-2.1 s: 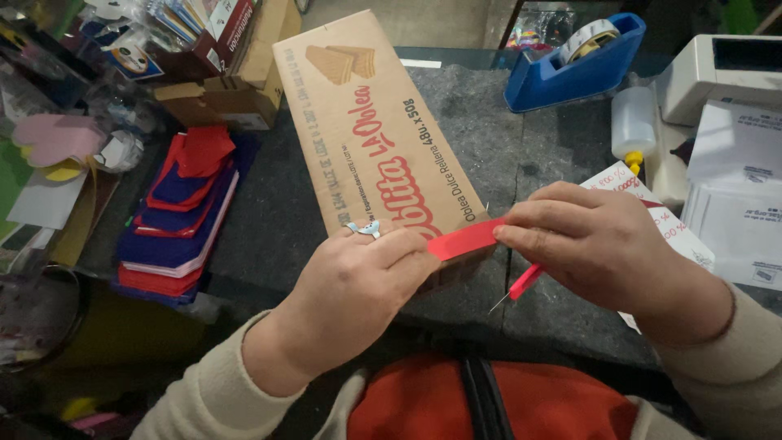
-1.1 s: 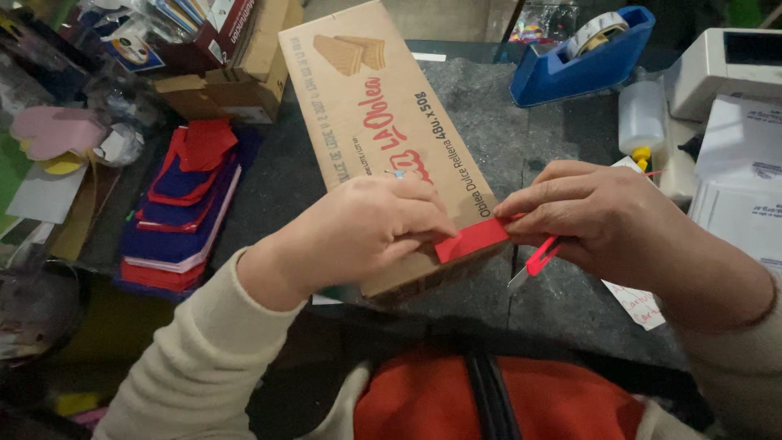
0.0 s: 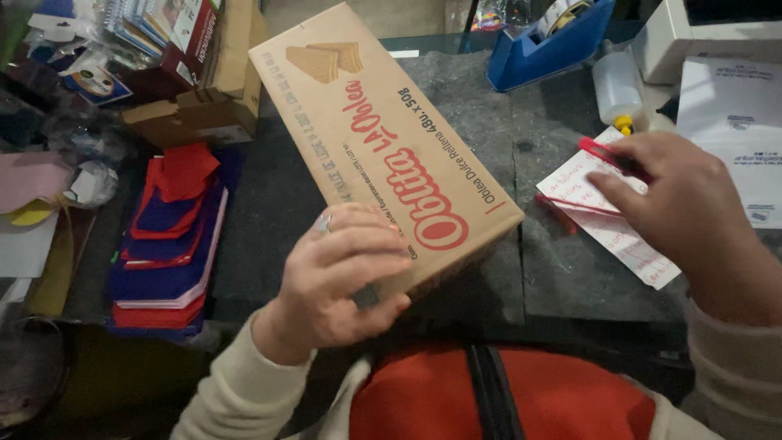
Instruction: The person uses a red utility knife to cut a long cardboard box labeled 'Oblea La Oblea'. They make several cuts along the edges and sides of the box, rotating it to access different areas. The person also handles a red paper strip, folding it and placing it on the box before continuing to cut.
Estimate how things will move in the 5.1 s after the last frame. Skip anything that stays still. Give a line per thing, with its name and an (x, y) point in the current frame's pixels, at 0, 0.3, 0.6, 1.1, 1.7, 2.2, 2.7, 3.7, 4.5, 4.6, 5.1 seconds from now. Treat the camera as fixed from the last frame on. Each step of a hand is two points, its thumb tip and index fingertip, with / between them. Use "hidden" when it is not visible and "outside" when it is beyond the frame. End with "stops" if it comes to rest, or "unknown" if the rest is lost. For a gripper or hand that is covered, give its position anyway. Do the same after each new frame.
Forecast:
long printed cardboard box: (385, 147) (379, 147) (372, 151) (367, 139) (379, 141) stops
red utility knife: (605, 153) (569, 241) (481, 286) (603, 180) (605, 293) (646, 291) (586, 302) (512, 250) (408, 207) (403, 208) (420, 187)
red L-shaped paper strip: (593, 209) (620, 219) (620, 219) (607, 203) (516, 351) (540, 321) (510, 309) (565, 304) (494, 254) (492, 254) (480, 235)
left hand: (405, 292)/(399, 264) (422, 299)/(398, 283) (415, 292)/(388, 284) (402, 284)/(376, 270) (499, 391)/(492, 332) (529, 369)/(539, 317) (504, 337)/(515, 327) (377, 312)/(371, 301) (375, 302)/(363, 273) (374, 301)/(365, 277) (372, 303)/(363, 288)
right hand: (596, 174)/(608, 156) (551, 255)/(560, 242) (478, 303)/(490, 281) (580, 200)/(600, 191) (578, 338)/(583, 326) (575, 314)/(563, 265) (522, 322)/(512, 280) (494, 283)/(485, 271) (429, 252)/(446, 251) (418, 260)/(431, 261) (431, 229)/(452, 233)

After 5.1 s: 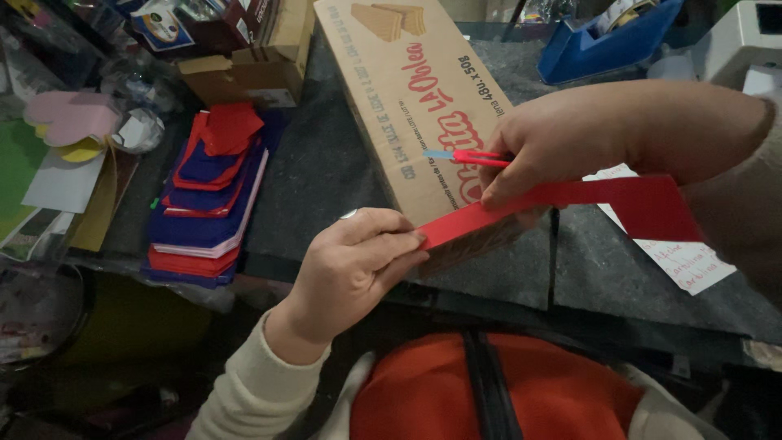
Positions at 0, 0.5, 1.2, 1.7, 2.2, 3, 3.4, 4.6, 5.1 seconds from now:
red utility knife: (479, 158) (479, 162) (485, 152) (532, 97) (603, 233) (511, 266) (507, 263) (500, 257) (495, 242)
red L-shaped paper strip: (556, 194) (547, 197) (550, 188) (536, 192) (536, 187) (518, 189) (515, 181) (485, 139) (487, 137)
left hand: (425, 260)/(420, 244) (427, 267)/(424, 249) (412, 256)/(421, 245) (426, 272)/(418, 255) (443, 256)/(434, 246) (456, 233)/(459, 208) (463, 233)/(460, 202) (458, 244)/(446, 214) (458, 234)/(448, 211)
right hand: (487, 198)/(503, 207) (497, 208)/(510, 193) (502, 201)/(521, 181) (547, 141)/(554, 128) (599, 257)/(594, 225) (505, 286)/(520, 266) (500, 286)/(516, 261) (496, 283)/(509, 254) (491, 272)/(505, 241)

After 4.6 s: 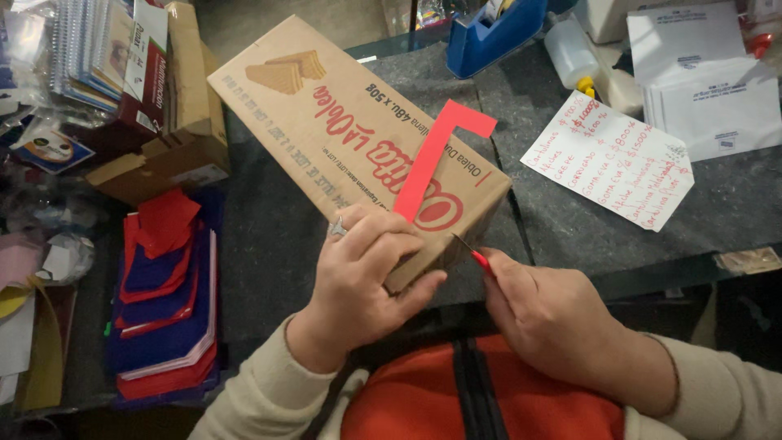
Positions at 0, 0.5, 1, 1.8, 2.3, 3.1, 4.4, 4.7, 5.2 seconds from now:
red utility knife: (483, 262) (473, 248) (478, 247) (473, 246) (477, 246) (478, 246) (470, 247) stops
left hand: (439, 270)/(417, 246) (435, 258)/(417, 241) (435, 259)/(417, 243) (438, 253)/(416, 251) stops
right hand: (488, 288)/(490, 256) (479, 279)/(482, 245) (487, 281)/(488, 246) (484, 281)/(483, 242) (486, 279)/(485, 243) (486, 285)/(490, 261) (485, 281)/(479, 242) (485, 282)/(479, 247) (488, 286)/(483, 252)

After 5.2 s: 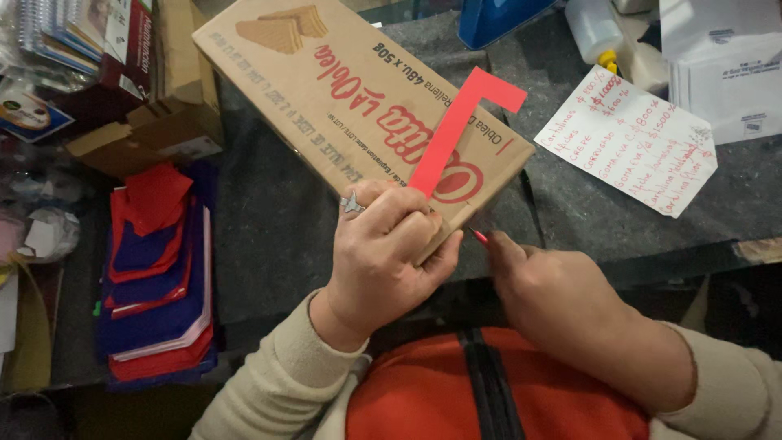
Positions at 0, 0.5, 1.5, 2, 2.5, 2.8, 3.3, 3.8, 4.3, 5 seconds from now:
red utility knife: (481, 237) (475, 236) (480, 243) (476, 242) (481, 251) (473, 247) (471, 250) (470, 252) (477, 256) (480, 260)
right hand: (499, 273)/(495, 238) (497, 279)/(489, 233) (497, 280)/(491, 251) (496, 278)/(493, 262) (496, 278)/(494, 259) (493, 276)/(491, 256) (490, 276)/(485, 249) (484, 275)/(484, 259) (491, 284)/(486, 253) (499, 283)/(493, 262)

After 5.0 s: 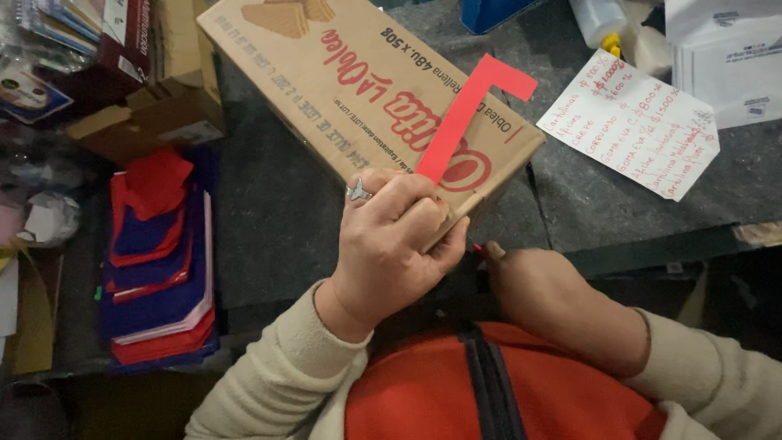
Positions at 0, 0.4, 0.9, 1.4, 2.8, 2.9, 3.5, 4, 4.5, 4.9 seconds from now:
long printed cardboard box: (370, 100) (368, 102) (366, 103) (372, 108) (374, 94) (374, 92) (374, 89) (373, 83) (368, 84) (366, 83)
red utility knife: (478, 248) (484, 257) (553, 225) (567, 181) outside outside outside outside stops
red L-shaped paper strip: (456, 117) (450, 119) (388, 109) (277, 169) (232, 187) stops
left hand: (460, 220)/(438, 223) (458, 226)/(434, 222) (429, 263)/(373, 195) (338, 237)/(323, 226) (454, 248)/(413, 204) (455, 247)/(414, 204) (463, 252)/(419, 205) (464, 250)/(422, 200) (459, 238)/(418, 199) (460, 238)/(420, 199)
right hand: (497, 271)/(491, 250) (498, 280)/(495, 260) (555, 258)/(554, 207) (571, 206)/(570, 167) outside outside outside outside outside outside

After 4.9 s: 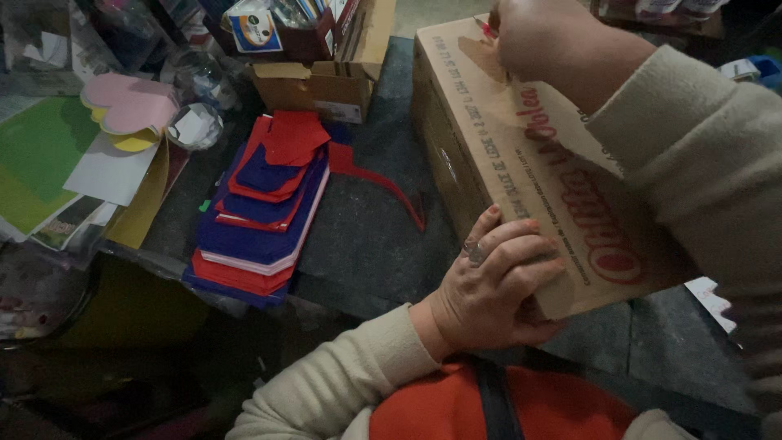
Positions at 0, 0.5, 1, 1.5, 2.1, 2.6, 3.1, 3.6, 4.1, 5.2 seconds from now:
red utility knife: (487, 29) hidden hidden hidden hidden hidden hidden hidden (515, 68) (546, 137)
left hand: (566, 321)/(562, 270) (532, 309)/(537, 264) (537, 310)/(522, 257) (541, 300)/(523, 256) (540, 303)/(519, 257) (542, 303)/(521, 258) (542, 307)/(520, 260) (540, 304)/(519, 259) stops
right hand: (503, 47)/(500, 21) (488, 60)/(486, 37) (492, 65)/(488, 41) (492, 67)/(488, 44) (504, 74)/(499, 51) (509, 75)/(502, 52) (513, 72)/(506, 51) (519, 70)/(512, 50) (527, 85)/(517, 68) (567, 153)/(542, 134)

